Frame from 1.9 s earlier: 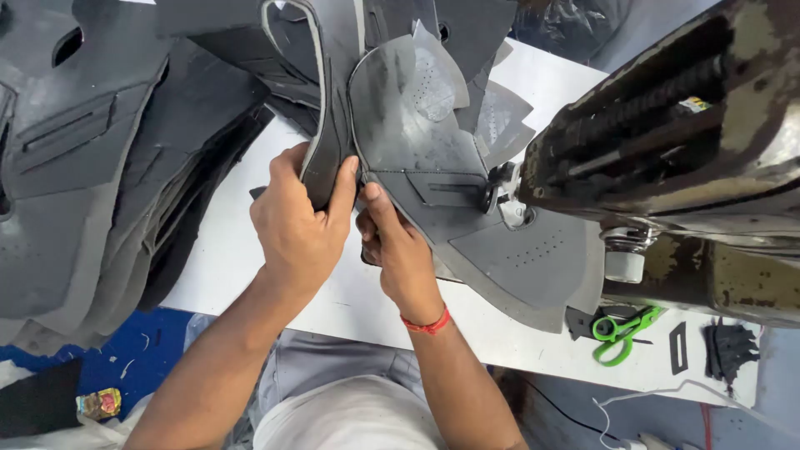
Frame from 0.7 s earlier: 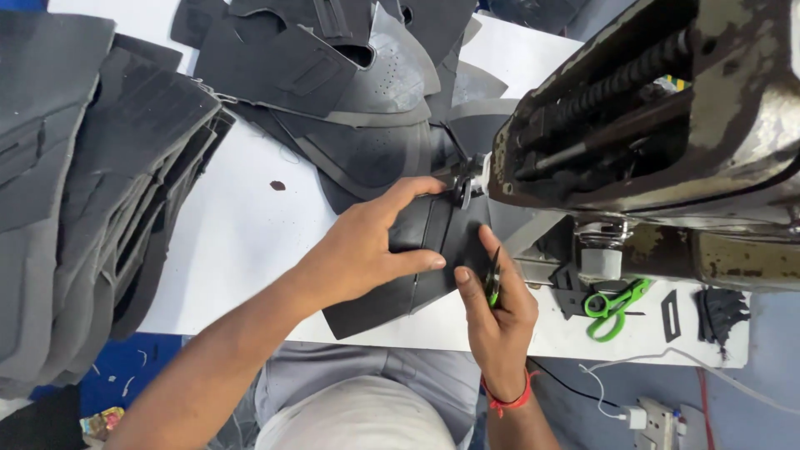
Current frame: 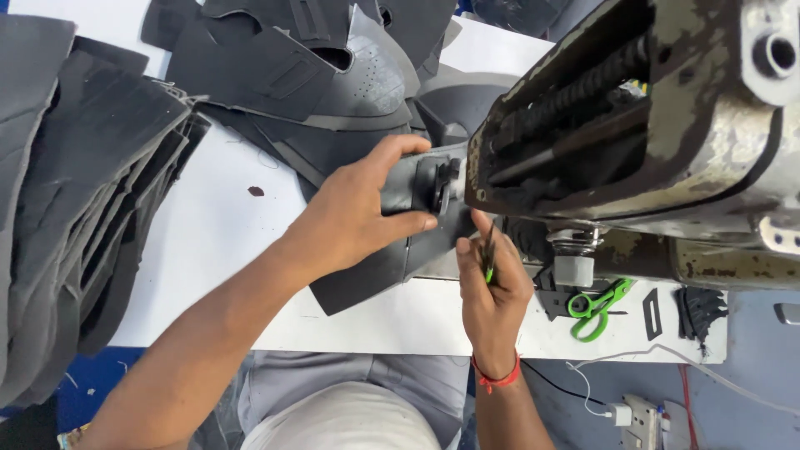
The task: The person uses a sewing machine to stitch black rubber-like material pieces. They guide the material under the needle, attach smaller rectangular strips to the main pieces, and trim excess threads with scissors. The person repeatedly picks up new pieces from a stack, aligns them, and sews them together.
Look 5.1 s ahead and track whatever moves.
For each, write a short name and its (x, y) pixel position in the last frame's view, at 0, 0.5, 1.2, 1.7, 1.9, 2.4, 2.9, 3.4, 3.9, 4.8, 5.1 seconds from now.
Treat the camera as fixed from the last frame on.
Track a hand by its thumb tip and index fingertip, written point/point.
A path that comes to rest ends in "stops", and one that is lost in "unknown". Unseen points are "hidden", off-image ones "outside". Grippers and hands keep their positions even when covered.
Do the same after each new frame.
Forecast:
green-handled thread snips: (488, 256) (528, 281) (505, 272) (507, 249) (508, 237) (517, 231) (534, 241) (523, 283) (471, 301) (509, 231) (541, 255)
black shoe upper piece: (412, 200) (409, 179) (415, 245) (412, 231) (410, 222) (387, 199) (416, 185) (437, 218) (418, 222) (408, 189) (419, 140)
left hand: (429, 228)/(421, 151) (406, 190)/(391, 208) (417, 252)/(406, 183) (422, 222)/(411, 162) (425, 202)/(416, 143) (435, 162)/(462, 116) (429, 235)/(413, 201) (429, 223)/(420, 206) (411, 254)/(395, 175) (420, 174)/(418, 106) (421, 158)/(416, 97)
right hand: (462, 246)/(476, 214) (502, 255)/(517, 235) (470, 267)/(481, 232) (471, 238)/(484, 210) (476, 222)/(480, 209) (497, 219)/(505, 207) (505, 223)/(519, 208) (491, 266)/(502, 235) (439, 292)/(458, 256) (484, 211)/(482, 207) (525, 234)/(518, 231)

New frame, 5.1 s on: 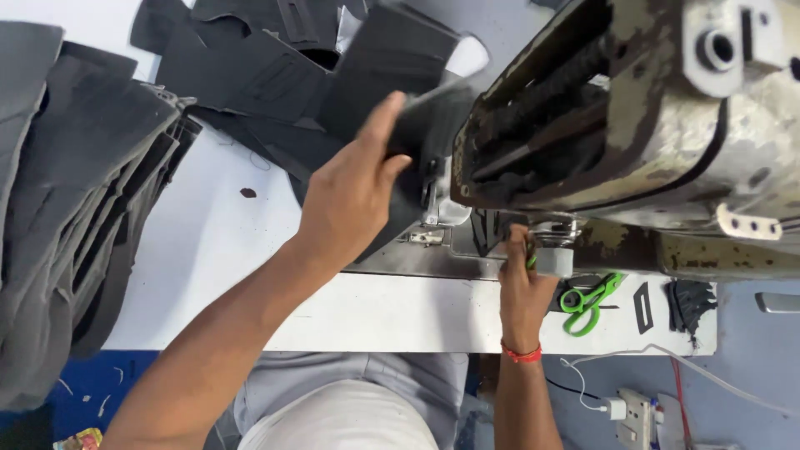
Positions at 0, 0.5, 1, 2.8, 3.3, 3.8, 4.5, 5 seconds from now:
green-handled thread snips: (531, 256) (528, 278) (524, 302) (486, 347) (541, 435) (486, 380) (493, 381) (475, 359)
black shoe upper piece: (406, 144) (397, 128) (375, 164) stops
black shoe upper piece: hidden hidden outside outside (442, 330) (431, 330) (425, 329) (429, 314)
small black slotted strip: hidden hidden hidden (456, 319) (491, 397) (432, 334) (424, 338) (420, 326)
left hand: (404, 163)/(396, 103) (391, 178)/(386, 116) (414, 332)/(421, 313) outside (422, 346)/(418, 303) (411, 349)/(425, 318) (417, 346)/(420, 329) (416, 340)/(419, 313)
right hand: (514, 235)/(508, 232) (488, 234)/(502, 223) (503, 287)/(495, 272) (451, 342)/(453, 339) (505, 418)/(509, 415) (446, 373)/(454, 355) (467, 367)/(469, 349) (441, 356)/(440, 331)

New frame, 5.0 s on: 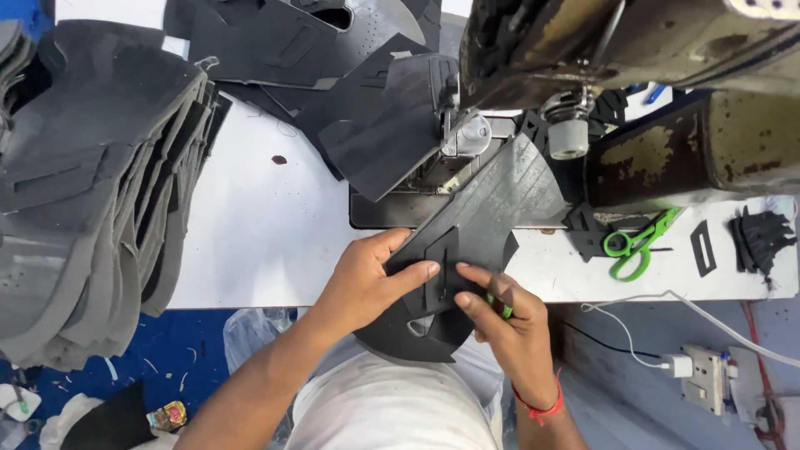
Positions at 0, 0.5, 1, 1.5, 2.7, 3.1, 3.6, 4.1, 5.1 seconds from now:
green-handled thread snips: (500, 297) (488, 266) (488, 225) (490, 190) (575, 218) (420, 311) hidden hidden hidden
black shoe upper piece: (388, 127) (388, 127) (388, 127) (388, 127) (388, 127) (325, 131) (356, 141) (337, 192) (317, 131)
black shoe upper piece: (450, 256) (438, 228) (423, 210) (416, 190) (415, 112) (416, 114) (401, 127) stops
small black slotted strip: (441, 269) (431, 243) (422, 207) (429, 162) (419, 98) (409, 116) (402, 125) stops
left hand: (433, 269)/(436, 247) (430, 206)/(420, 208) (423, 161)/(411, 168) (434, 150)/(416, 101) (408, 109)/(401, 70) (360, 123)/(352, 108) (341, 133)/(301, 61) (310, 146)/(273, 68) (283, 107)/(268, 38)
right hand: (464, 296)/(462, 271) (445, 266)/(449, 235) (439, 223)/(447, 193) (442, 186)/(448, 163) (534, 190)/(556, 186) (402, 317)/(406, 304) (396, 216)/(401, 215) (347, 169)/(349, 165) (324, 170)/(334, 163)

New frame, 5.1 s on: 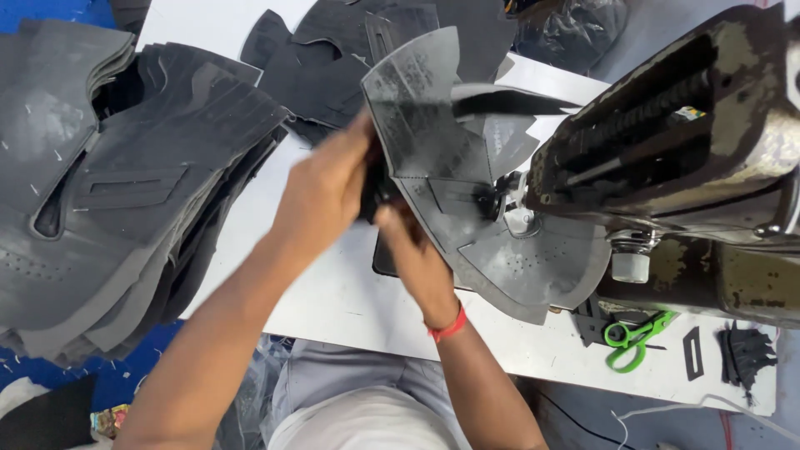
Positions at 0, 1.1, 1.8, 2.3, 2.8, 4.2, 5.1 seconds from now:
green-handled thread snips: hidden (538, 282) (551, 252) (605, 307) (552, 278) (576, 241) (579, 283)
black shoe upper piece: (375, 181) (433, 88) stops
black shoe upper piece: (462, 200) (472, 238) (484, 207) (447, 189) (472, 250) (451, 204) (493, 215)
small black slotted strip: (460, 198) (470, 228) (493, 192) (491, 219) (488, 246) hidden (523, 228)
left hand: (361, 163)/(371, 108) (489, 256)/(474, 193) (498, 218)/(484, 152) (472, 240)/(456, 257) (478, 251)/(467, 188) (505, 169)/(533, 121) (488, 241)/(483, 213)
right hand: (379, 223)/(387, 216) (505, 271)/(523, 241) (526, 231)/(530, 227) (576, 273)/(594, 255) (522, 272)/(527, 243) (559, 230)/(563, 217) (549, 265)/(566, 242)

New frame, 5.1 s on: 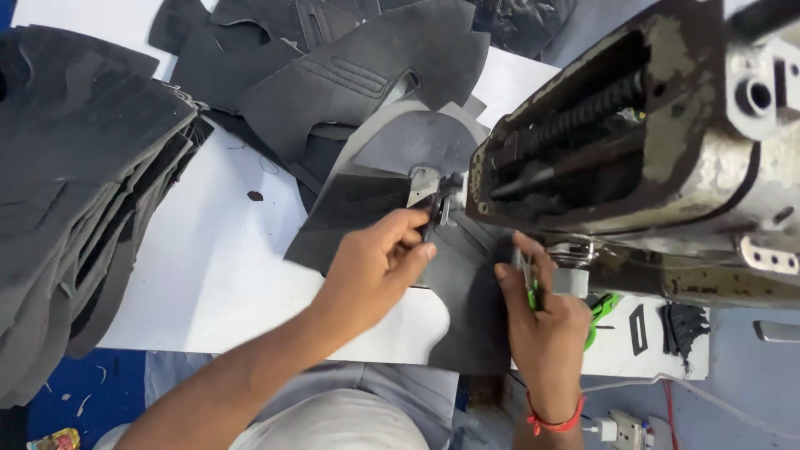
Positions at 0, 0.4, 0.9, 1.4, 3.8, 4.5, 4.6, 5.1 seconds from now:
green-handled thread snips: (530, 285) (476, 308) (513, 284) (513, 250) (593, 295) (517, 410) (506, 409) (487, 399)
black shoe upper piece: (438, 219) (424, 236) (427, 229) (416, 203) (400, 162) stops
small black slotted strip: (472, 228) (445, 243) (450, 236) (449, 198) hidden hidden hidden hidden
small black slotted strip: hidden hidden hidden hidden (546, 285) (459, 374) (442, 360) (433, 355)
left hand: (430, 250)/(425, 218) (415, 227)/(421, 203) (420, 260)/(409, 175) (423, 213)/(423, 130) unknown
right hand: (500, 268)/(516, 241) (441, 301)/(452, 281) (482, 268)/(491, 247) (488, 229)/(488, 230) (561, 286)/(564, 275) (474, 403)/(481, 387) (459, 398)/(468, 383) (443, 385)/(452, 372)

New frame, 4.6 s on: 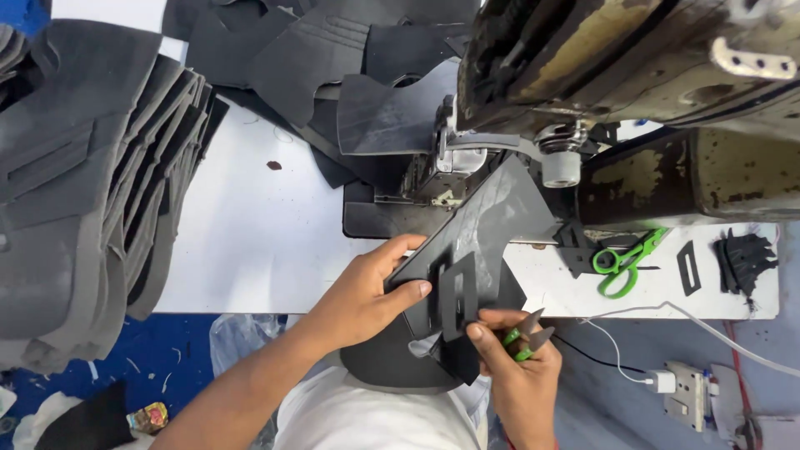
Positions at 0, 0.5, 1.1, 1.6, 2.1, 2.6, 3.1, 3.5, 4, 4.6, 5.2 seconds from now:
green-handled thread snips: (525, 337) (504, 328) (506, 311) (494, 308) (482, 314) (470, 269) (481, 221) (475, 218) (482, 181) (548, 220) (425, 314)
black shoe upper piece: (394, 110) (394, 110) (394, 110) (394, 110) (394, 110) (394, 110) (394, 110) (394, 110) (394, 110) (394, 110) (271, 85)
black shoe upper piece: (450, 275) (451, 279) (449, 273) (449, 271) (447, 259) (421, 236) (414, 214) (408, 199) (406, 178) (411, 147) (419, 141)
small black slotted strip: (458, 296) (445, 285) (439, 280) (437, 282) (428, 272) (408, 234) (418, 197) (419, 174) (420, 143) (411, 110) (400, 114)
left hand: (427, 287)/(429, 244) (436, 291)/(437, 259) (431, 282)/(434, 253) (428, 286)/(426, 243) (427, 249)/(414, 240) (417, 194)/(412, 194) (423, 157)/(411, 157) (429, 165)/(413, 123) (428, 145)/(422, 90) (409, 125)/(398, 86) (349, 120)/(327, 109)
right hand: (476, 330)/(485, 316) (458, 317)/(468, 306) (472, 305)/(467, 281) (455, 309)/(456, 278) (445, 308)/(450, 275) (428, 263)/(437, 232) (436, 217)/(442, 191) (434, 210)/(450, 196) (441, 174)/(466, 163) (527, 192)/(548, 178) (397, 319)/(402, 308)

